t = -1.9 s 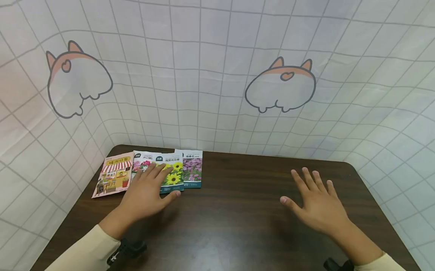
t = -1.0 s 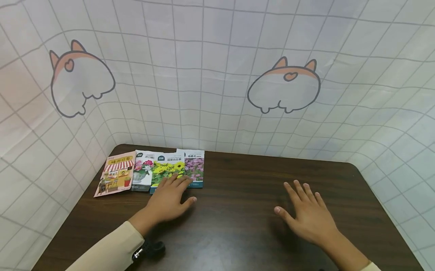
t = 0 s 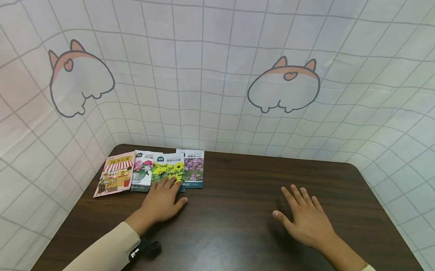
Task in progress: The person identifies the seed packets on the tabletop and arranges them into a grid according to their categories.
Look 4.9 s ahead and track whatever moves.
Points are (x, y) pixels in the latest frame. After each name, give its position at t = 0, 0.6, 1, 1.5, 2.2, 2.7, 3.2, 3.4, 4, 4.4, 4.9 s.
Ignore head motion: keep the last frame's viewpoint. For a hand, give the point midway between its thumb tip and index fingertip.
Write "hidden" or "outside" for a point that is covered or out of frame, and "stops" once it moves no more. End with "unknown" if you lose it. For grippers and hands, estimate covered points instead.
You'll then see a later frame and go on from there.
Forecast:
yellow sunflower seed packet: (168, 172) (169, 181) (171, 187) (171, 188) (174, 199) (166, 202) stops
left hand: (186, 187) (183, 197) (179, 198) (174, 196) (176, 208) (169, 211) stops

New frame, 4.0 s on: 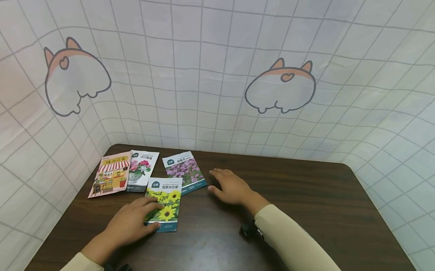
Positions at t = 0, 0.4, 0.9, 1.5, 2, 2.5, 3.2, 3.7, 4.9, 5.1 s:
yellow sunflower seed packet: (162, 203) (162, 204) (162, 204) (162, 203) (163, 204) (162, 204) (163, 203) hidden (182, 207) (185, 209)
purple flower seed packet: (184, 172) (184, 172) (184, 173) (196, 174) (207, 174) (212, 179) (230, 189) hidden (258, 207) (260, 210)
right hand: (209, 177) (200, 177) (195, 180) (204, 185) (213, 186) (219, 190) (237, 200) unknown

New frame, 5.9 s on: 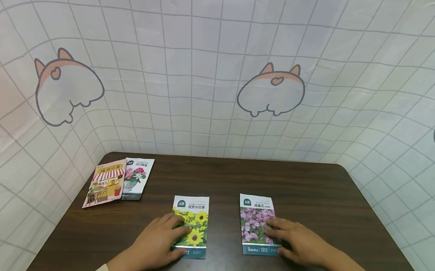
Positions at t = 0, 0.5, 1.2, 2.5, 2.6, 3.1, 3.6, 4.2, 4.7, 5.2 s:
left hand: (191, 237) (194, 242) (196, 244) (195, 245) (195, 245) (195, 244) (190, 232) (159, 195) (147, 187) (145, 185)
right hand: (267, 237) (268, 243) (268, 246) (257, 232) stops

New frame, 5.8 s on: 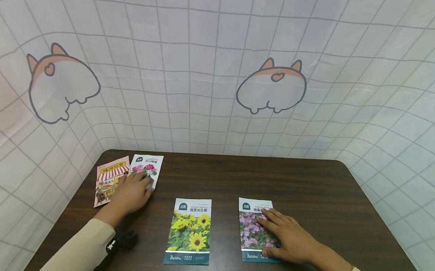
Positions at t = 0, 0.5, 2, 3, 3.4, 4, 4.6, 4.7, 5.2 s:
white seed packet with red and pink flowers: (144, 175) (155, 173) (159, 176) (170, 175) (176, 174) (185, 174) (194, 174) (196, 174) (206, 175)
pink packet with cartoon shop: (113, 181) (122, 180) stops
left hand: (156, 182) (166, 181) (161, 178) (173, 180) (177, 180) (185, 179) (195, 180) (197, 180) (205, 180)

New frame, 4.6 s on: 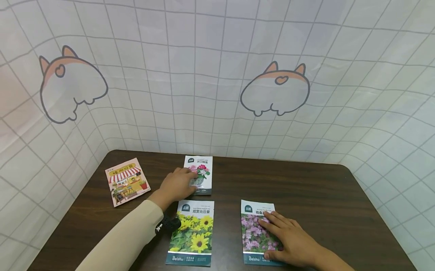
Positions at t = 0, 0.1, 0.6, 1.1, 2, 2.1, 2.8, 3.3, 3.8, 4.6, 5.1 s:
white seed packet with red and pink flowers: (198, 175) (200, 175) (209, 176) (219, 176) (229, 176) (231, 176) (239, 176) (244, 176) (248, 177) (255, 178) (254, 178)
left hand: (198, 181) (200, 181) (208, 182) (217, 182) (224, 182) (225, 182) (234, 183) (237, 183) unknown

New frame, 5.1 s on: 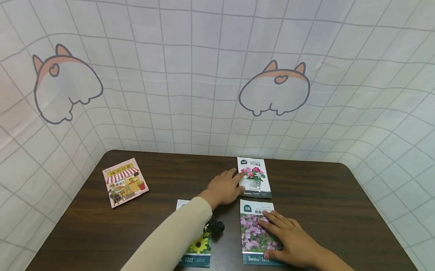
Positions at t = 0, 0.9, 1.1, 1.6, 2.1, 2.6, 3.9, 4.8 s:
pink packet with cartoon shop: (125, 182) (125, 182) (125, 182) (125, 182) (125, 182) (126, 181) (154, 178) (176, 174)
left hand: (243, 178) (199, 170) (184, 172) (151, 173) (130, 183) (130, 187) (155, 181) (175, 177)

